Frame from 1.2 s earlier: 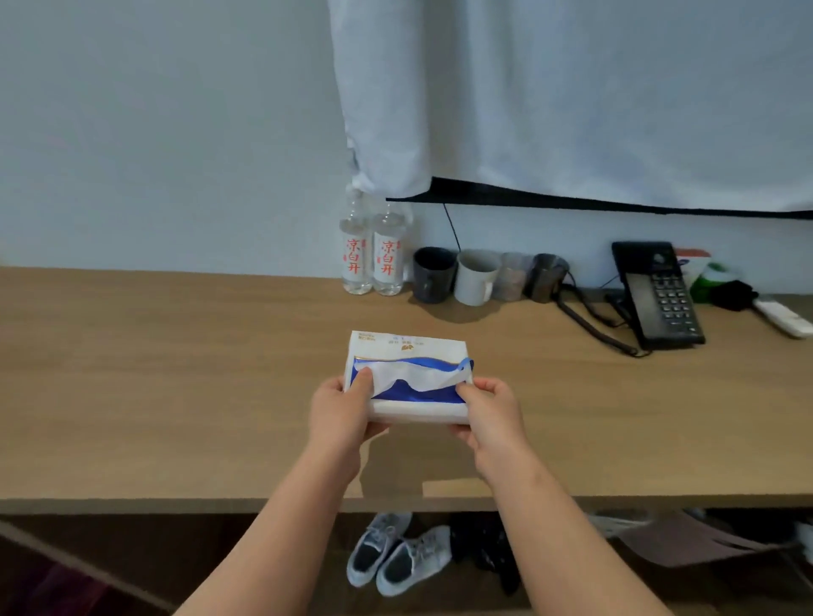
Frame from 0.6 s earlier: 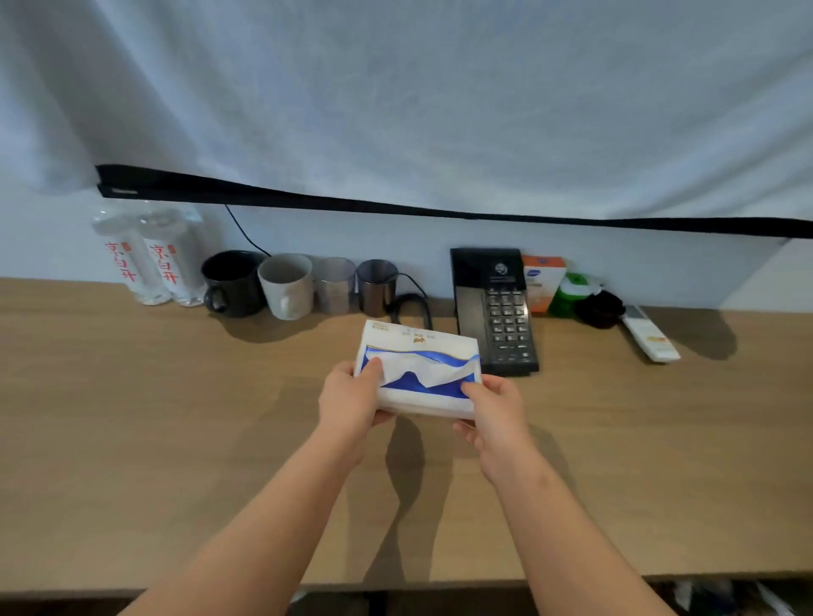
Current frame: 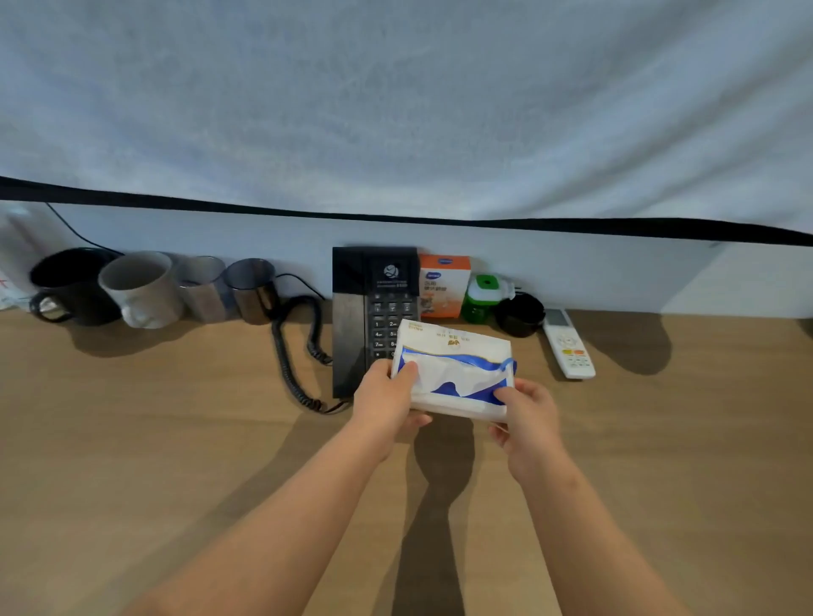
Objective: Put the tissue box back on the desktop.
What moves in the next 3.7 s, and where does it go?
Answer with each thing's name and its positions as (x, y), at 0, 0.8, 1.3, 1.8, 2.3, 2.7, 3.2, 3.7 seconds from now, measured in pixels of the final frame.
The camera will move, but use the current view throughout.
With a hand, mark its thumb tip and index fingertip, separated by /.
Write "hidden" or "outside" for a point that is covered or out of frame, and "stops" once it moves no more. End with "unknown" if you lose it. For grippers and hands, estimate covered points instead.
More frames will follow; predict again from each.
white and blue tissue pack: (453, 370) (493, 355) (481, 353) (479, 351) (468, 343) stops
left hand: (408, 361)/(410, 365) (467, 369)/(443, 355) (471, 375)/(456, 347) (454, 382)/(458, 345) (451, 366)/(450, 331) (449, 378)/(459, 336) (460, 370)/(470, 329) (460, 375)/(472, 334)
right hand: (495, 389)/(504, 376) (531, 375)/(527, 359) (514, 369)/(514, 345) (515, 380)/(497, 348) (503, 371)/(484, 349) (498, 366)/(478, 348) (513, 358)/(504, 339) (561, 366)/(550, 349)

